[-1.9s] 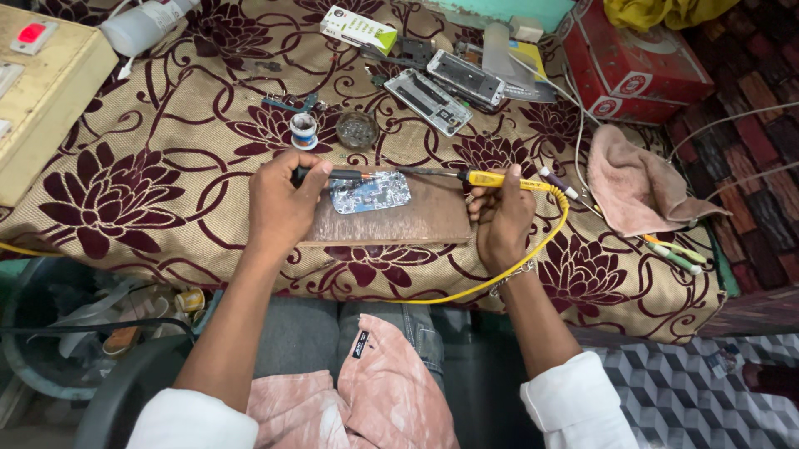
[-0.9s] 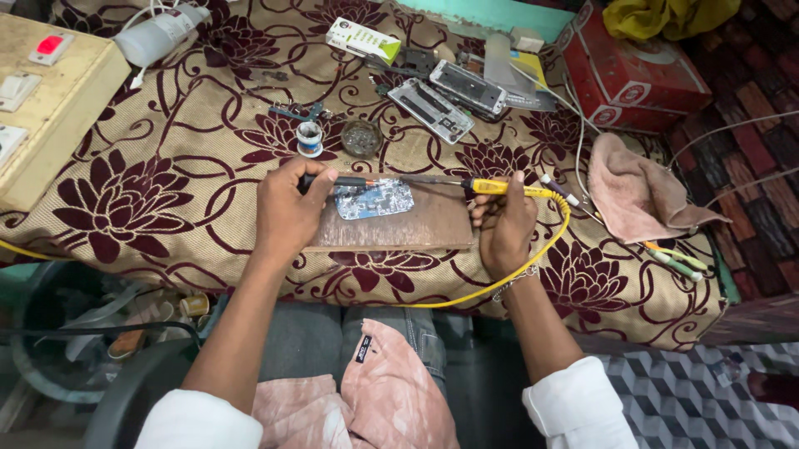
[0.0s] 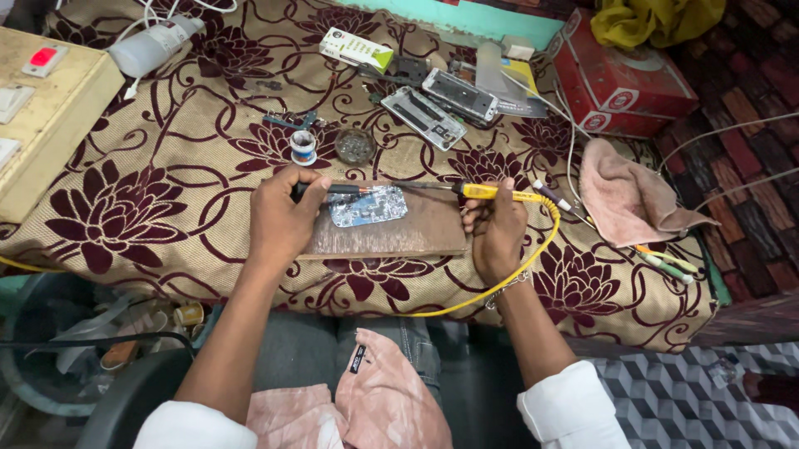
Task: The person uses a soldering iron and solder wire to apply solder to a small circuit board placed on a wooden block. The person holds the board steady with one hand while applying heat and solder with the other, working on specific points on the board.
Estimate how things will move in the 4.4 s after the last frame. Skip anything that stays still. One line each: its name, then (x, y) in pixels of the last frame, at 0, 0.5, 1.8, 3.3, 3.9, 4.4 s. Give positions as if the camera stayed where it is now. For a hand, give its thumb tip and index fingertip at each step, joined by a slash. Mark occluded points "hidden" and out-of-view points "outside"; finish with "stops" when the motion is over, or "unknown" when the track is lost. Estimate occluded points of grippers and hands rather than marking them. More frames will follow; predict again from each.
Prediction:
right hand: (512, 182)/(480, 191) (513, 182)/(481, 189) (522, 185)/(487, 192) (488, 185)/(467, 187) stops

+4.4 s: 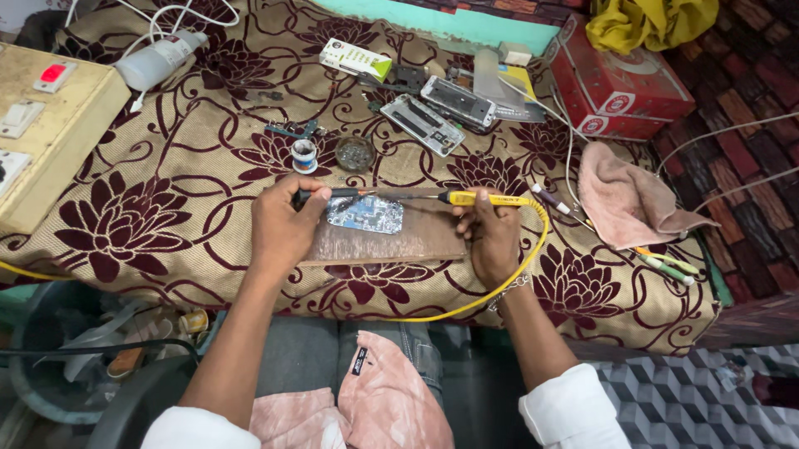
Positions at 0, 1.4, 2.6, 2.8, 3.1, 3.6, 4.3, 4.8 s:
yellow soldering iron: (459, 197) (477, 198) (463, 200) (464, 201) (461, 202) (451, 202) (461, 200) (462, 201)
right hand: (483, 191)/(465, 193) (516, 188)/(487, 194) (492, 188)/(469, 203) (495, 187)/(471, 204) (486, 190)/(470, 201) (470, 196)/(460, 203) (485, 191)/(472, 200) (484, 190)/(474, 201)

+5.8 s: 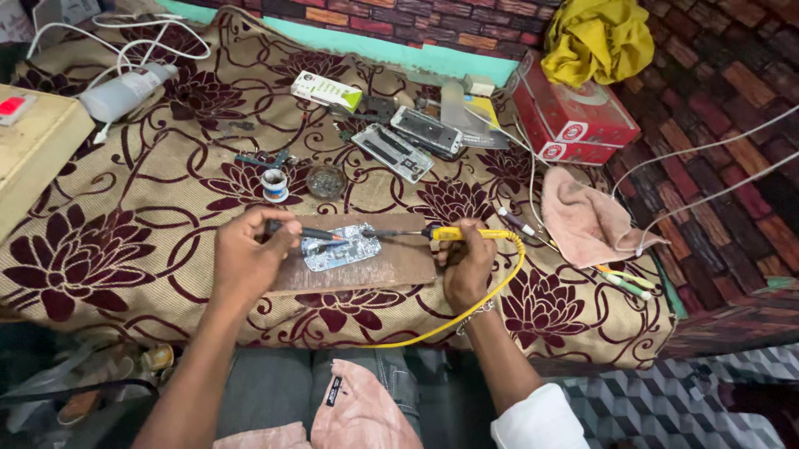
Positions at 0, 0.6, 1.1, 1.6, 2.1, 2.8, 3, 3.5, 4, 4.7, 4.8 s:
yellow soldering iron: (443, 233) (440, 233) (442, 233) (452, 228) (444, 230) (449, 230) (452, 227) (452, 229) (442, 224) (422, 223) (419, 222)
black screwdriver with orange tip: (305, 232) (297, 232) (298, 224) (293, 229) (304, 229) (295, 220) (296, 228) (301, 230) (292, 220) stops
small blue circuit board: (341, 247) (345, 249) (346, 249) (353, 243) (355, 246) (353, 244) (357, 246) stops
left hand: (297, 228)/(296, 222) (290, 212)/(286, 226) (293, 215)/(291, 215) (275, 209)/(284, 224) (298, 218)/(295, 229) (290, 217)/(287, 219) (290, 225)/(294, 226) (296, 222)/(294, 229) (285, 222)/(286, 225) (293, 225)/(294, 211) (285, 216)/(290, 208)
right hand: (469, 221)/(459, 225) (461, 223)/(454, 226) (468, 225)/(453, 226) (496, 217)/(463, 224) (479, 215)/(449, 234) (484, 218)/(459, 231) (486, 217)/(462, 239) (484, 219)/(465, 233) (475, 214)/(448, 228) (439, 221)/(428, 228) (436, 222)/(427, 231)

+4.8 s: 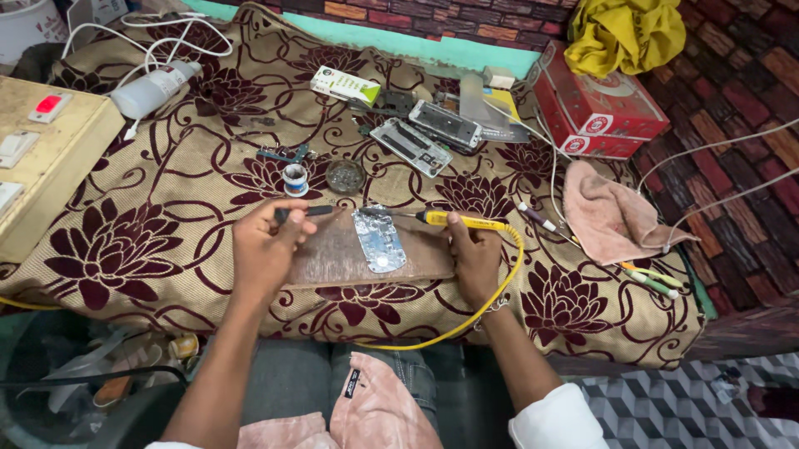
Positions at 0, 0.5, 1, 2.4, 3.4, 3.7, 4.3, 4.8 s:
yellow soldering iron: (437, 217) (429, 218) (439, 223) (431, 235) (432, 232) (425, 231) stops
black screwdriver with orange tip: (308, 212) (318, 216) (315, 220) (320, 223) (306, 217) stops
left hand: (305, 210)/(309, 203) (312, 217)/(317, 208) (307, 221)/(304, 217) (313, 226)/(317, 224) (301, 215)/(304, 220) stops
right hand: (454, 217)/(445, 226) (440, 219)/(434, 215) (458, 218)/(448, 226) (445, 230)/(443, 256) (445, 226)/(438, 244) (438, 231)/(433, 245) stops

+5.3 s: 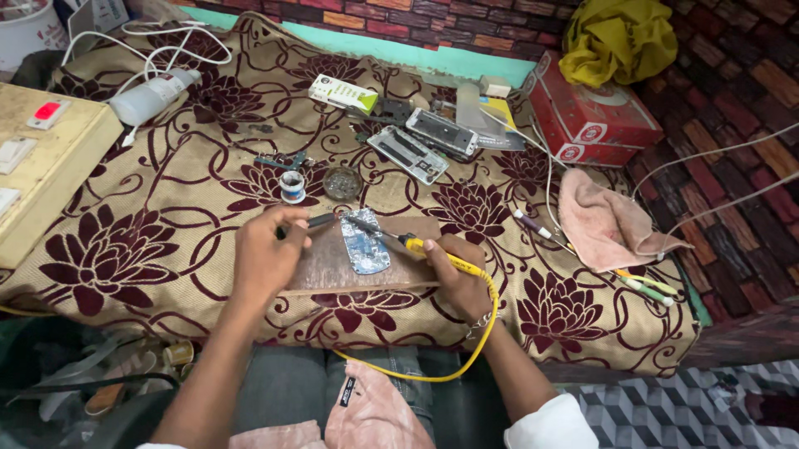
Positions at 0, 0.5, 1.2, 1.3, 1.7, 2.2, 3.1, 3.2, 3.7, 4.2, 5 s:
yellow soldering iron: (416, 244) (417, 246) (419, 245) (418, 246) (417, 244) (415, 246) (418, 245) (419, 248) (430, 250) (441, 252) (451, 249)
black screwdriver with orange tip: (310, 222) (317, 227) (312, 226) (310, 218) (311, 229) (312, 227) (316, 237) (319, 246) (322, 242) (323, 244) (321, 250)
small blue circuit board: (365, 242) (365, 243) (362, 244) (362, 244) (362, 243) (360, 243) (368, 212) (358, 215) (352, 228) stops
left hand: (301, 223)/(306, 213) (306, 239)/(304, 225) (298, 235)/(304, 214) (298, 233)/(302, 211) (306, 234)/(307, 224) (302, 233)/(306, 222) (318, 241)/(304, 242) (315, 242)/(302, 251) (328, 244)/(320, 235) (331, 248)/(319, 241) (332, 254)/(323, 246)
right hand: (431, 244)/(429, 258) (431, 244)/(431, 261) (434, 243)/(433, 262) (434, 244)/(431, 261) (431, 242)/(428, 258) (429, 244)/(428, 261) (436, 242)/(437, 264) (437, 242)/(436, 267) (450, 244)/(441, 261) (463, 242)/(455, 261) (496, 221)/(477, 253)

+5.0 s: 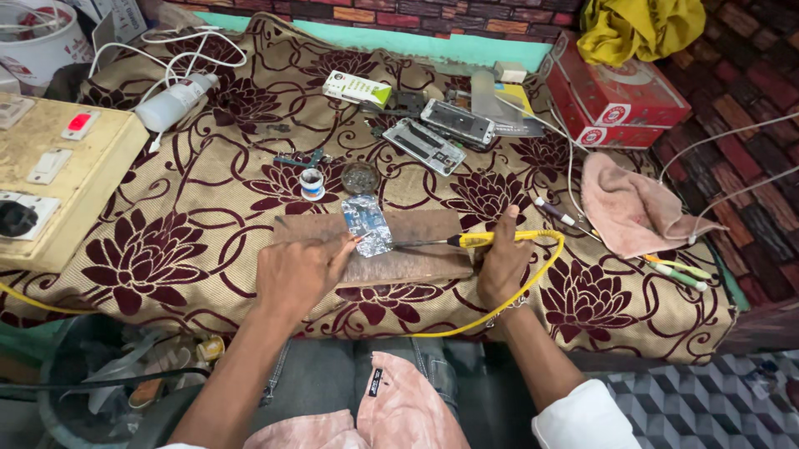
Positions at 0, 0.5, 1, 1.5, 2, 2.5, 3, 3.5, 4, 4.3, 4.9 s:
right hand: (516, 209)/(497, 243) (518, 210)/(500, 235) (506, 211)/(496, 235) (511, 216)/(499, 232) (500, 224)/(494, 237) (504, 226)/(496, 235) (513, 214)/(501, 231) (515, 214)/(502, 230) (517, 212)/(501, 236) stops

